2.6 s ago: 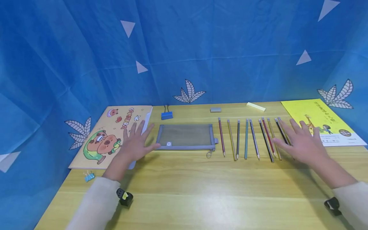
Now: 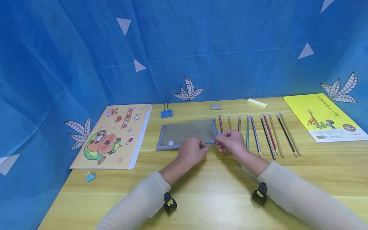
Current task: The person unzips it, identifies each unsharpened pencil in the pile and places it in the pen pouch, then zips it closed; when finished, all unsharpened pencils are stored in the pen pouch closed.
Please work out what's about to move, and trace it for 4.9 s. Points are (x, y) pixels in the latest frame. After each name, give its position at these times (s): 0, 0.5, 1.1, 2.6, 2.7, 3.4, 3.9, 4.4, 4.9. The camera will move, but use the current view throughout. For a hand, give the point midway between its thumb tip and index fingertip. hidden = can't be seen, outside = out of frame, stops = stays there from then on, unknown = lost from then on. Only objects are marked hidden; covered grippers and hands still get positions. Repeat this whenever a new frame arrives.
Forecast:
gray mesh zipper pen pouch: (187, 134) (188, 127) (196, 124) (193, 139) (190, 141) (179, 139) stops
yellow unsharpened pencil: (290, 134) (290, 134) (290, 134) (290, 134) (290, 134) (290, 134) (293, 134) (297, 136) (273, 122)
left hand: (204, 149) (184, 144) (157, 142) (181, 143) (180, 142) (174, 133) (175, 133) stops
right hand: (218, 139) (220, 132) (230, 127) (218, 133) (220, 133) (291, 123) (288, 131) (293, 132) (271, 117)

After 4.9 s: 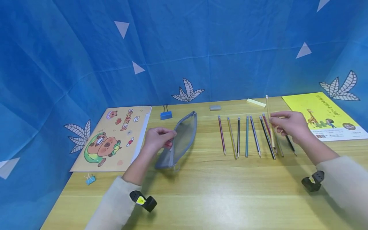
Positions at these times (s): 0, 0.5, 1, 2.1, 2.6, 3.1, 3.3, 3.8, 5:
yellow unsharpened pencil: (270, 122) (224, 119) (195, 128) hidden hidden hidden hidden hidden hidden
yellow unsharpened pencil: (277, 138) (277, 138) (277, 138) (277, 138) (277, 138) (277, 136) (277, 134) (251, 116) (189, 132)
right hand: (270, 117) (225, 118) (197, 130) (267, 114) (277, 126) (275, 132) (276, 129) (251, 111) (192, 133)

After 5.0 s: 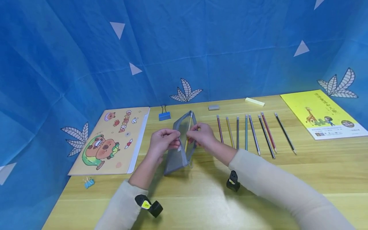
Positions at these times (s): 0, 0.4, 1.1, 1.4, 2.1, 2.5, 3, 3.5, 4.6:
dark blue unsharpened pencil: (267, 137) (267, 137) (267, 137) (267, 137) (267, 137) (264, 137) (261, 134) (235, 122) (191, 133)
right hand: (190, 133) (188, 136) (244, 116) (266, 116) (267, 125) (262, 132) (260, 130) (234, 116) (192, 130)

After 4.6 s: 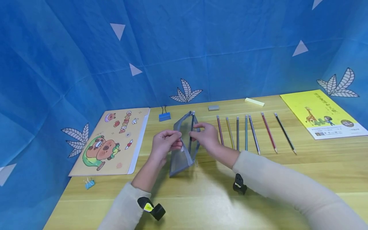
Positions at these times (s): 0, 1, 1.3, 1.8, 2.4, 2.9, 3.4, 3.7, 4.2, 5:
light blue unsharpened pencil: (246, 135) (246, 135) (246, 135) (245, 136) (244, 136) (228, 125) (202, 120) (192, 133) (189, 136) hidden
right hand: (192, 130) (211, 125) (235, 125) (245, 130) (244, 132) (227, 121) (204, 119) (193, 131) (191, 137) (228, 125)

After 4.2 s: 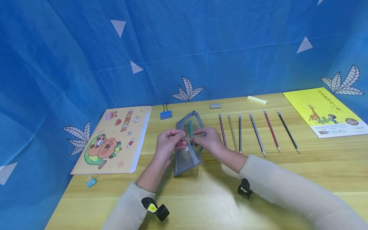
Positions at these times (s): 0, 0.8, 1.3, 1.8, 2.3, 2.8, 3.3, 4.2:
yellow unsharpened pencil: (233, 135) (233, 135) (234, 137) (229, 136) (217, 119) (196, 130) (195, 137) hidden
right hand: (193, 136) (231, 124) (231, 129) (228, 128) (219, 114) (198, 127) (195, 134) (196, 137)

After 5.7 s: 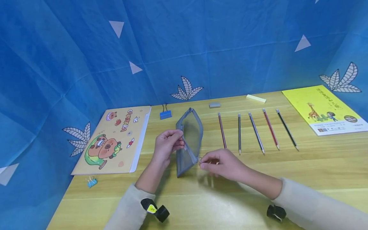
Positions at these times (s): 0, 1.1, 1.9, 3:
left hand: (184, 132) (185, 136) (190, 165) (175, 180)
right hand: (202, 166) (202, 161) (197, 159) (223, 118)

